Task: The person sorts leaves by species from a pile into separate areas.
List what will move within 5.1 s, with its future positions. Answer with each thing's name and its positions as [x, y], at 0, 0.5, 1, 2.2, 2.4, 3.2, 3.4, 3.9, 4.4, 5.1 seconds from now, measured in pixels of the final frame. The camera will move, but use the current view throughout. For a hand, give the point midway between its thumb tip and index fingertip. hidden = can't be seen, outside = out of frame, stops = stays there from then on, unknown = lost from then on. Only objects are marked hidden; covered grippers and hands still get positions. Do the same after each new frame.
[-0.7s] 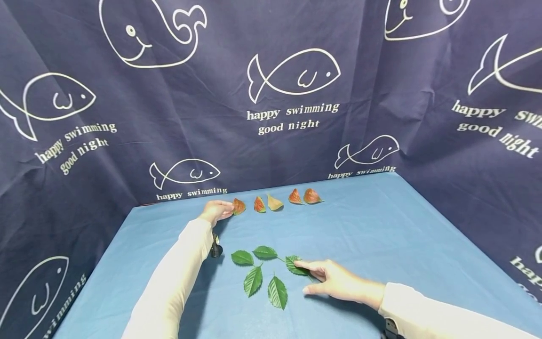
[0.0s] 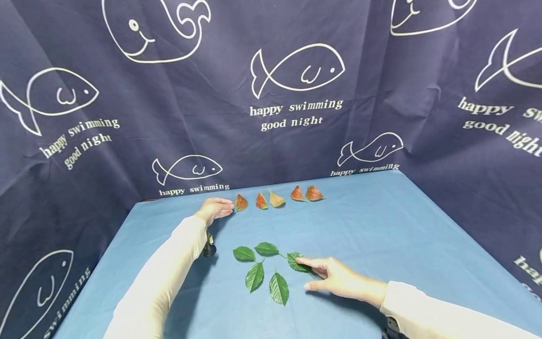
green leaf: [244, 253] [244, 253] [244, 253] [244, 253] [244, 253] [245, 255] [246, 255] [246, 251] [245, 247] [241, 226]
left hand: [237, 206] [234, 202] [231, 202] [241, 231] [243, 237] [248, 252] [247, 253] [244, 249] [243, 245] [240, 231]

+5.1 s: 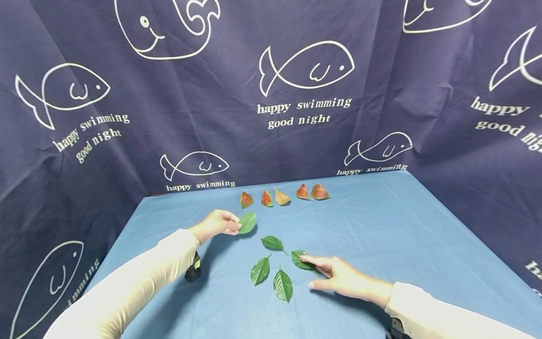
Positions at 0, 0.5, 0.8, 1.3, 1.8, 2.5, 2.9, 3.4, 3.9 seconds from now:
left hand: [245, 227] [245, 223] [246, 220] [245, 219] [247, 222] [245, 222] [245, 221] [250, 218] [259, 232]

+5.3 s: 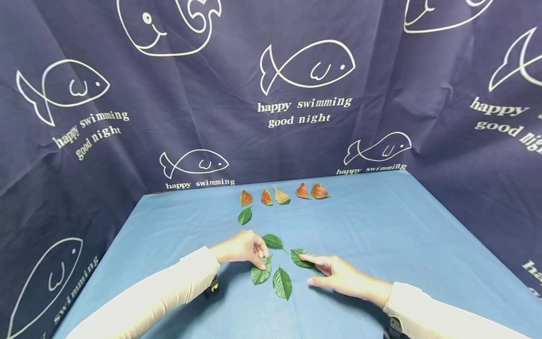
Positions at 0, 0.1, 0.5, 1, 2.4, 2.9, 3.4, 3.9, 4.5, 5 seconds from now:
left hand: [271, 265] [270, 266] [269, 265] [270, 266] [265, 274] [269, 277] [268, 275] [268, 276] [268, 277] [267, 272]

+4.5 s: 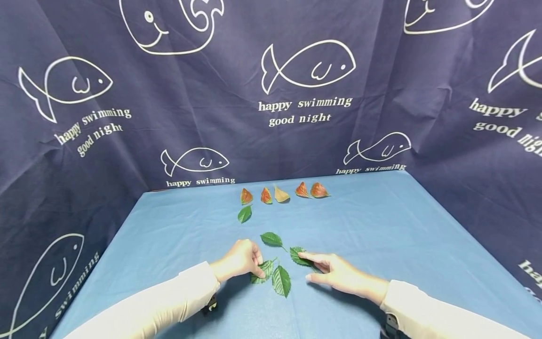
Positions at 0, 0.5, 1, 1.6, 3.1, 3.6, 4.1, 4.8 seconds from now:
green leaf: [263, 270] [261, 274] [261, 259] [264, 233] [271, 218] stops
left hand: [267, 274] [267, 270] [264, 254] [265, 231] [271, 218] stops

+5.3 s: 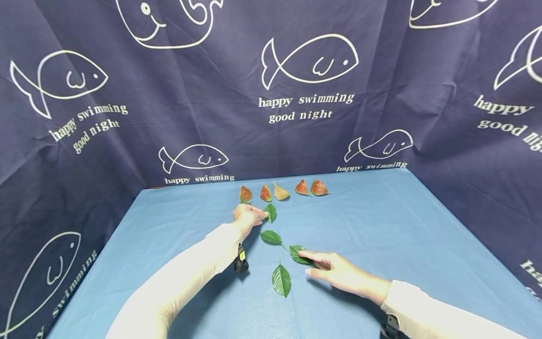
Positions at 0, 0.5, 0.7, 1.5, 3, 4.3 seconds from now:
green leaf: [271, 237] [271, 237] [271, 237] [271, 238] [275, 227] [287, 213]
left hand: [271, 216] [271, 221] [272, 222] [275, 234] [274, 227] [288, 216]

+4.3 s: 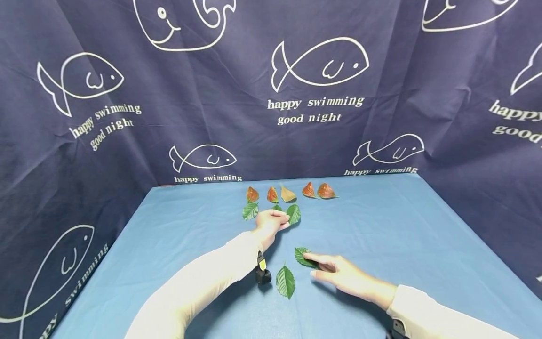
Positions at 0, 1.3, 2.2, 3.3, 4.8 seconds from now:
left hand: [294, 218] [296, 218] [291, 217] [287, 234] [291, 274]
right hand: [311, 265] [311, 265] [312, 264] [317, 248] [313, 259]

